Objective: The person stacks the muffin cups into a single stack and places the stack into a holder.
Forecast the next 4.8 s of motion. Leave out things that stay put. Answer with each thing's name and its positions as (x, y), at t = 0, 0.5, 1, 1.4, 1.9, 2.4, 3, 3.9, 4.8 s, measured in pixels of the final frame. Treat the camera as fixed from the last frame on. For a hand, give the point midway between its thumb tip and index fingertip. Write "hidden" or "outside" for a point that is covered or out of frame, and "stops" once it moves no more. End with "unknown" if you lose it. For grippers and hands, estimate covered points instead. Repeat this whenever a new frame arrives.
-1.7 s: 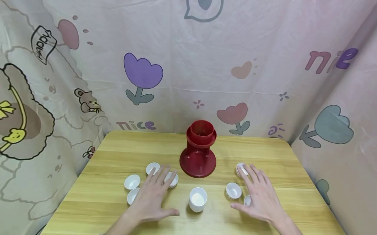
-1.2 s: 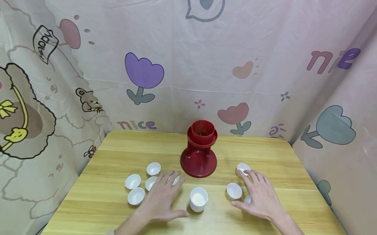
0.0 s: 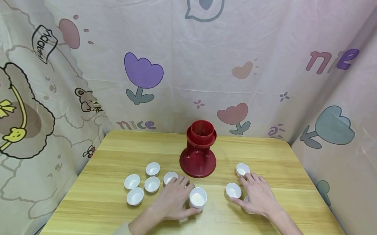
stack of white muffin cups: (198, 199) (199, 199) (200, 197) (201, 196) (202, 195) (203, 195) (204, 194) (203, 195) (203, 198)
white muffin cup: (233, 191) (233, 191) (233, 191) (233, 191) (233, 189) (232, 186) (225, 187) (212, 184) (206, 189)
left hand: (192, 203) (193, 202) (194, 201) (196, 200) (197, 199) (198, 199) (198, 198) stops
right hand: (231, 193) (231, 194) (230, 194) (230, 193) (230, 191) (230, 189) (223, 191) (209, 188) (202, 192)

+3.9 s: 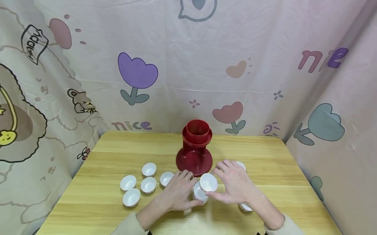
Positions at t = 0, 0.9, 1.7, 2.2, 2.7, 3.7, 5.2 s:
white muffin cup: (209, 183) (202, 188) stops
right hand: (205, 187) (199, 191) (199, 193) (198, 194) (198, 195) (209, 194) (239, 200)

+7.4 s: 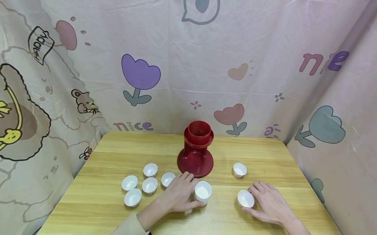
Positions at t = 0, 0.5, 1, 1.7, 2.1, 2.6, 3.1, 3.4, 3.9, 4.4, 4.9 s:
white muffin cup: (246, 200) (238, 196) (233, 194) (225, 191) (219, 189) (214, 187) (209, 186) (207, 186) (204, 188) stops
right hand: (243, 205) (236, 200) (230, 197) (222, 195) (215, 193) (210, 191) (205, 189) (202, 189) (200, 192) stops

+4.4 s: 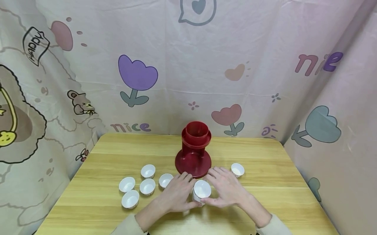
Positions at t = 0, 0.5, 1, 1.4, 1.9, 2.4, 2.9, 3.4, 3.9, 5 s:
right hand: (199, 194) (198, 194) (198, 194) (198, 195) (198, 195) (203, 193) (215, 190) (224, 183) (228, 176) (234, 171)

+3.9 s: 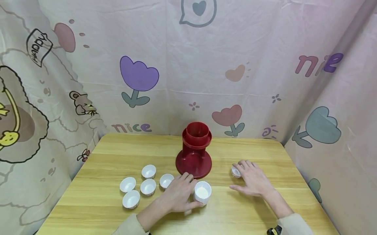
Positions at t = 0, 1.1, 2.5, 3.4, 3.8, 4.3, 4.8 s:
white muffin cup: (236, 171) (238, 170) (236, 170) (230, 172) (227, 174) (224, 178) (220, 180)
right hand: (229, 177) (234, 172) (232, 173) (226, 175) (224, 177) (220, 180) (216, 182)

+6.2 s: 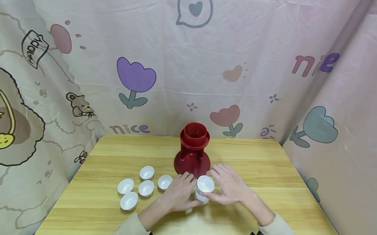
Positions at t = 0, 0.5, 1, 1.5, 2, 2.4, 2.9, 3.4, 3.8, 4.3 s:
left hand: (197, 196) (197, 197) (197, 196) (197, 196) (197, 197) (196, 197) (190, 193) (176, 186) (168, 183) (162, 183)

